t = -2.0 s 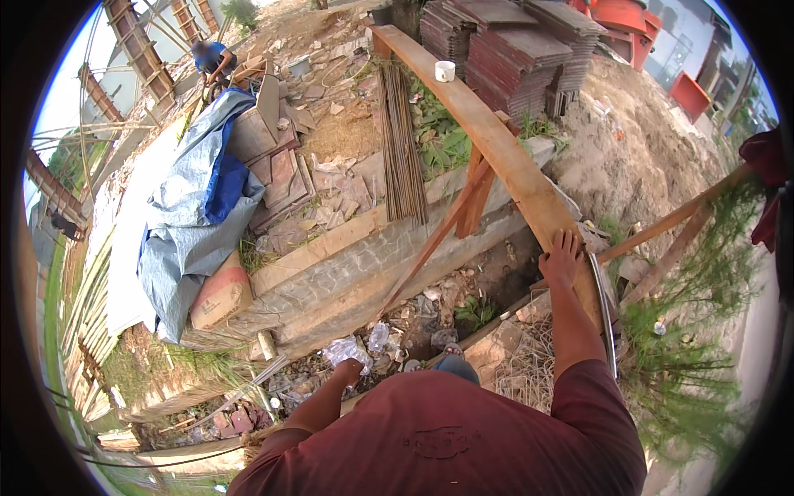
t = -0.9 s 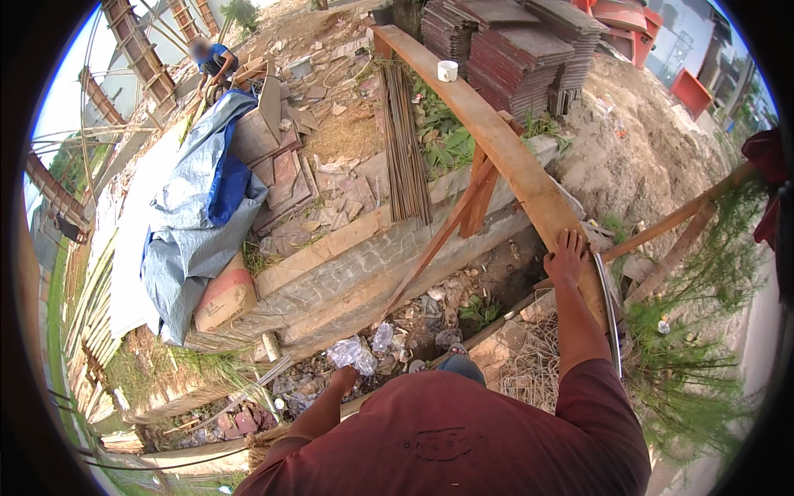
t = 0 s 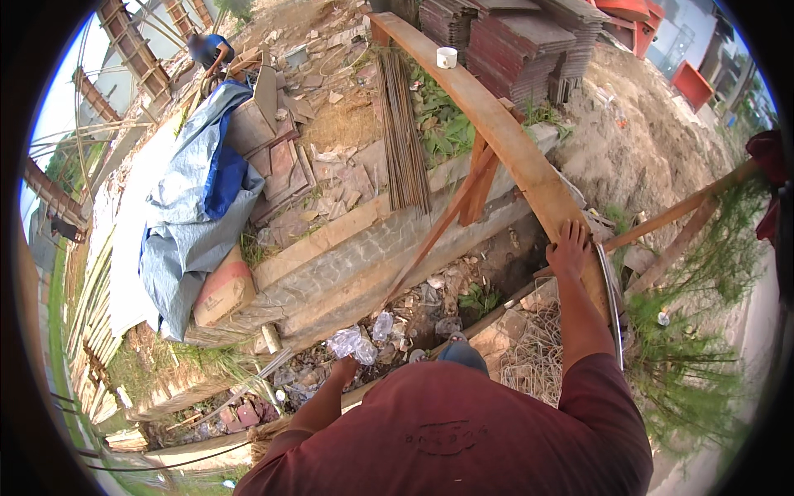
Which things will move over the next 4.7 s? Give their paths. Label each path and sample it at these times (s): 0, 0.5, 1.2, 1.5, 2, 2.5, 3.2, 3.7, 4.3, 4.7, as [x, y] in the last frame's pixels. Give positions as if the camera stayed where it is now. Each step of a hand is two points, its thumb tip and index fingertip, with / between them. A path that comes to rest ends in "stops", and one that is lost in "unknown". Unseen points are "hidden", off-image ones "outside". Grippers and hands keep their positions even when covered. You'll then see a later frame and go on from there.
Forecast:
left hand: [351, 372]/[354, 370] [353, 373]/[349, 373] [352, 313]/[348, 317] [343, 299]/[342, 305] [365, 201]/[362, 207] [393, 164]/[393, 177] [418, 159]/[409, 163] [397, 167]/[400, 179] [408, 155]/[413, 168] [401, 164]/[390, 172]
right hand: [558, 246]/[570, 221] [558, 245]/[571, 221] [558, 250]/[570, 230] [555, 204]/[562, 197] [472, 99]/[483, 92] [466, 93]/[479, 87] stops

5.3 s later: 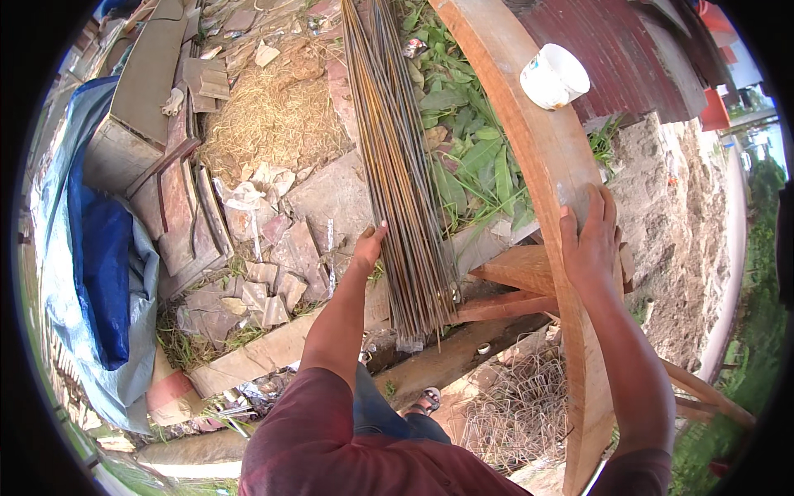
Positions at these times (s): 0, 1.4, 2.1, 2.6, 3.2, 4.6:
bundle of steel rebar rods: [391, 155] [422, 279] stops
rebar bending tool with silver pipe handle: [597, 472] [597, 472] [597, 472] [589, 479] [596, 470] [608, 404]
left hand: [384, 225]/[370, 231] [261, 365]/[259, 360] [598, 353]/[617, 332] [576, 345]/[599, 326] [585, 347]/[604, 326] [383, 368]/[378, 363]
right hand: [568, 214]/[592, 192] [464, 340]/[474, 320] outside [581, 467]/[594, 459] [593, 453]/[600, 451] [599, 404]/[621, 388]

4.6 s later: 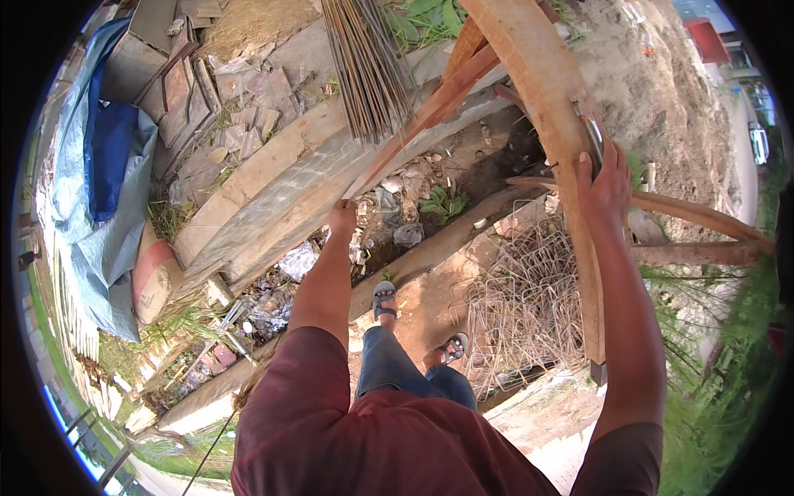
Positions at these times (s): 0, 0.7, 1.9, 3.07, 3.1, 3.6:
single thin steel rebar rod: hidden hidden [279, 217] [429, 327] [423, 323] [380, 211]
rebar bending tool with silver pipe handle: [600, 155] [611, 164] [602, 157] [474, 403] [470, 409] [470, 415]
left hand: [354, 202]/[351, 203] [353, 133]/[349, 135] [308, 286]/[326, 284] [445, 365]/[444, 369] [446, 361]/[445, 365] [373, 205]/[389, 206]
right hand: [587, 155]/[609, 138] [596, 162]/[617, 145] [590, 150]/[604, 143] [446, 418]/[452, 403] [448, 418]/[453, 405] [460, 432]/[467, 422]

